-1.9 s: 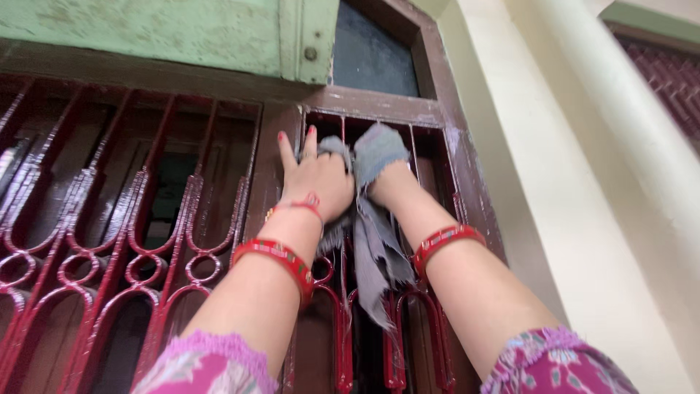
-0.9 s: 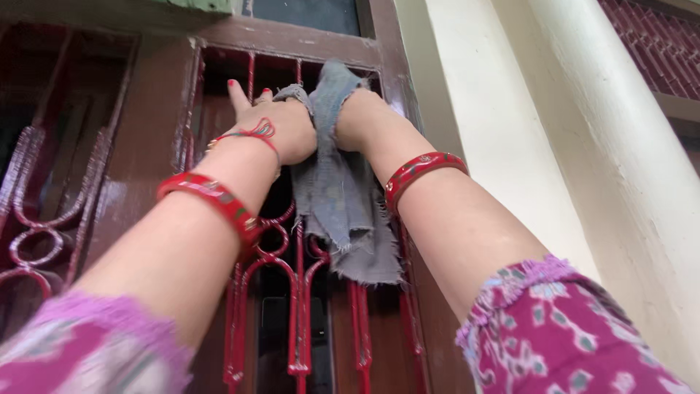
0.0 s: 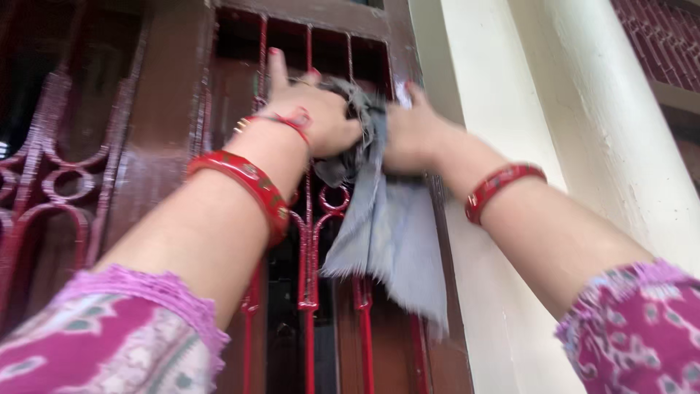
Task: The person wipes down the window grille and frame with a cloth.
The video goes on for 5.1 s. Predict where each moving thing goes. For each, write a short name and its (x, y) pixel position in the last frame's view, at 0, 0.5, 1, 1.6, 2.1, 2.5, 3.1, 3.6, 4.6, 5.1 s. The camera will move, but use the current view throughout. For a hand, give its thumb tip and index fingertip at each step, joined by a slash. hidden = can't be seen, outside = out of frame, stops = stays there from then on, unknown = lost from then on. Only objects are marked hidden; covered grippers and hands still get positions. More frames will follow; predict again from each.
frayed grey cloth: (377, 208) (334, 147) (275, 235) (218, 315) (223, 331) outside (366, 293) (416, 321) (409, 281) (400, 303)
left hand: (360, 123)/(337, 117) (268, 82)/(228, 91) (195, 203)/(199, 178) (173, 288)/(171, 244) (172, 314)/(167, 260) (191, 376)/(183, 318) (317, 275)/(299, 238) (377, 296)/(358, 243) (382, 232)/(352, 199) (364, 318)/(351, 270)
right hand: (376, 149)/(367, 137) (324, 113)/(335, 111) (268, 214)/(255, 159) (261, 294)/(246, 252) (273, 313)/(267, 297) (315, 371)/(277, 322) (367, 260)/(348, 215) (421, 295)/(383, 256) (432, 232)/(425, 220) (415, 298)/(390, 247)

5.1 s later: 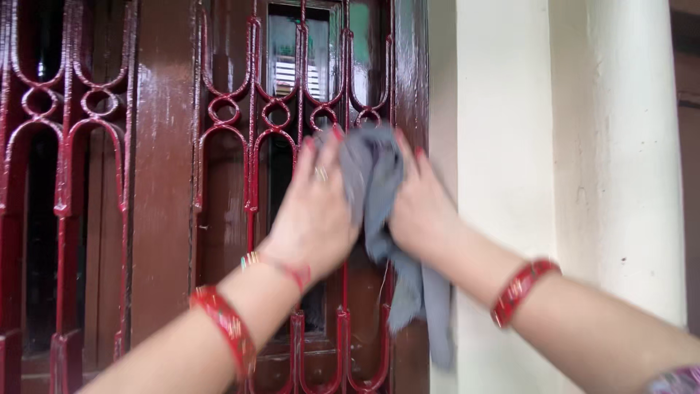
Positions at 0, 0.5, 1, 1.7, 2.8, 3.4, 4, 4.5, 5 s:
frayed grey cloth: (378, 213) (390, 245) outside (308, 199) (237, 309) outside outside (146, 338) outside
left hand: (346, 222)/(339, 184) (363, 212)/(348, 185) (361, 393)/(350, 355) (266, 159)/(233, 154) (208, 253)/(221, 213) outside outside (116, 382)/(125, 318) outside
right hand: (392, 210)/(376, 167) (399, 202)/(396, 167) (404, 365)/(392, 321) (337, 143)/(350, 124) (231, 237)/(227, 188) outside outside (162, 293)/(210, 286) (298, 392)/outside

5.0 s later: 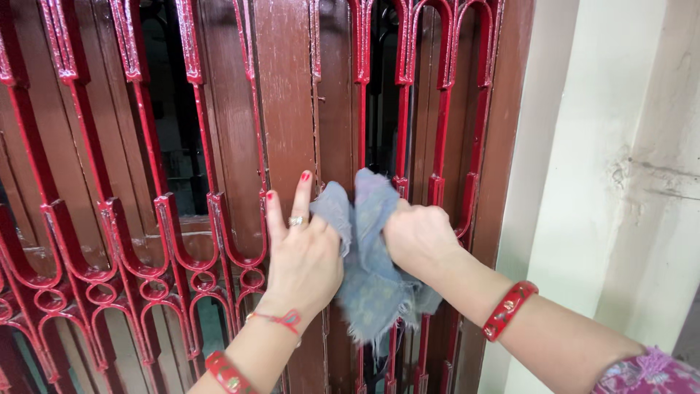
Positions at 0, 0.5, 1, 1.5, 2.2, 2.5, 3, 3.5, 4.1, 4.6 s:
frayed grey cloth: (370, 257) (360, 239) (376, 253) (370, 272) (376, 294) (368, 267) (397, 231) (410, 258) (421, 287) (438, 229)
left hand: (327, 244)/(325, 242) (333, 216)/(331, 210) (342, 197)/(338, 195) (342, 249)/(340, 245) (350, 265)/(345, 258) (347, 224)/(343, 213) (374, 243)/(375, 213) (388, 201)/(380, 186) (389, 250)/(372, 236) (408, 233)/(397, 222)
right hand: (400, 238)/(406, 241) (369, 239)/(381, 246) (384, 206)/(393, 207) (388, 283)/(404, 288) (386, 273)/(397, 277) (369, 216)/(376, 220) (412, 241)/(416, 241) (416, 205)/(400, 186) (433, 262)/(436, 261) (470, 206)/(472, 203)

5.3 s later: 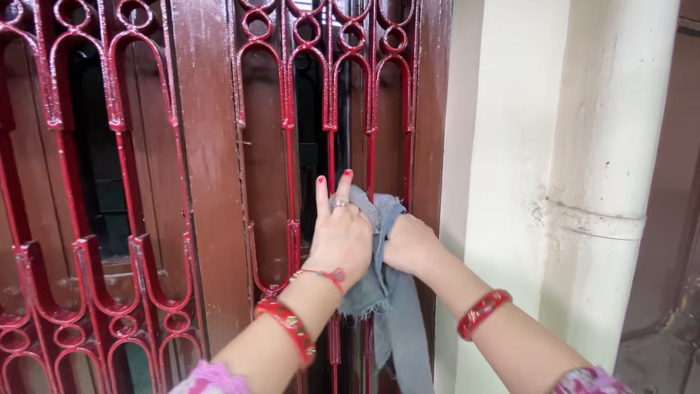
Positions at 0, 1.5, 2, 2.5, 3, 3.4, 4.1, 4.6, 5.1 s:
frayed grey cloth: (383, 279) (421, 128) (402, 274) (391, 319) (398, 358) (407, 353) (348, 353) (358, 367) (310, 384)
left hand: (357, 233)/(349, 227) (397, 89)/(386, 81) (390, 267)/(374, 256) (375, 282)/(356, 271) (390, 327)/(381, 314) (387, 300)/(376, 295) (332, 310)/(323, 316) (345, 311)/(339, 302) (301, 316)/(293, 316)
right hand: (377, 240)/(379, 226) (428, 86)/(433, 83) (417, 266)/(412, 238) (400, 290)/(406, 293) (404, 329)/(412, 325) (406, 308)/(393, 305) (351, 335)/(356, 329) (361, 327)/(349, 321) (313, 329)/(303, 318)

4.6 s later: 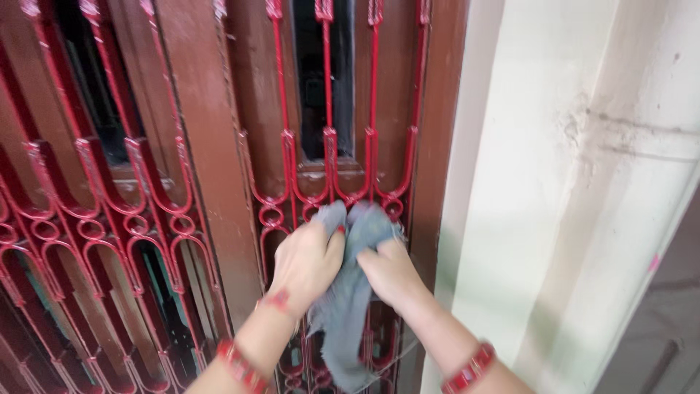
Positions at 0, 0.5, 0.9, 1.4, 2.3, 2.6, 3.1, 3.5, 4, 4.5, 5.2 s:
frayed grey cloth: (350, 285) (300, 295) (294, 285) (262, 285) (275, 299) (241, 293) (269, 291) (253, 280) (280, 281) (259, 279) (307, 271)
left hand: (338, 230)/(334, 223) (293, 232)/(289, 233) (263, 259)/(261, 249) (249, 231)/(254, 219) (249, 258)/(251, 254) (227, 234)/(237, 214) (246, 237)/(244, 239) (243, 231)/(242, 236) (259, 264)/(253, 263) (247, 237)/(245, 233) (290, 236)/(289, 232)
right hand: (356, 249)/(347, 243) (306, 246)/(297, 236) (298, 263)/(309, 256) (269, 247)/(256, 241) (279, 260)/(284, 247) (265, 255)/(268, 240) (277, 274)/(285, 262) (244, 265)/(242, 243) (288, 277)/(291, 269) (259, 245)/(261, 223) (305, 238)/(308, 208)

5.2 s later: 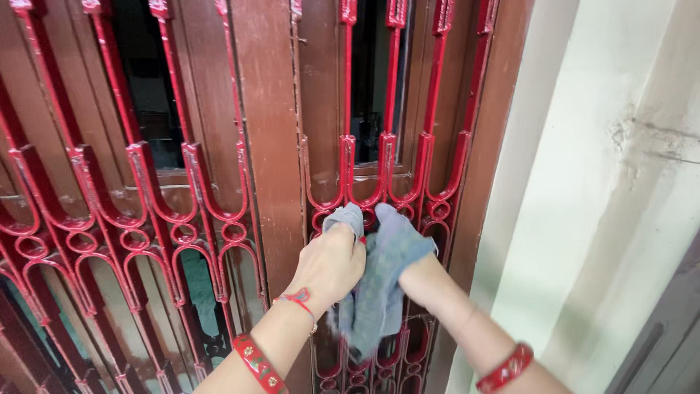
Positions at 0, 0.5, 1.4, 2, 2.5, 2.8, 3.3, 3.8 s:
frayed grey cloth: (377, 279) (377, 303) (412, 281) (411, 301) (420, 248) (415, 263) (462, 202) (451, 308)
left hand: (358, 245)/(352, 240) (352, 279)/(352, 268) (395, 238)/(390, 240) (390, 266)/(387, 252) (403, 253)/(388, 245) (397, 218)/(383, 210) (450, 192)/(410, 145) (414, 302)/(403, 276)
right hand: (376, 247)/(374, 216) (369, 262)/(369, 228) (420, 247)/(415, 229) (415, 270)/(408, 261) (411, 216)/(423, 205) (414, 243)/(415, 213) (465, 172)/(470, 149) (457, 298)/(448, 264)

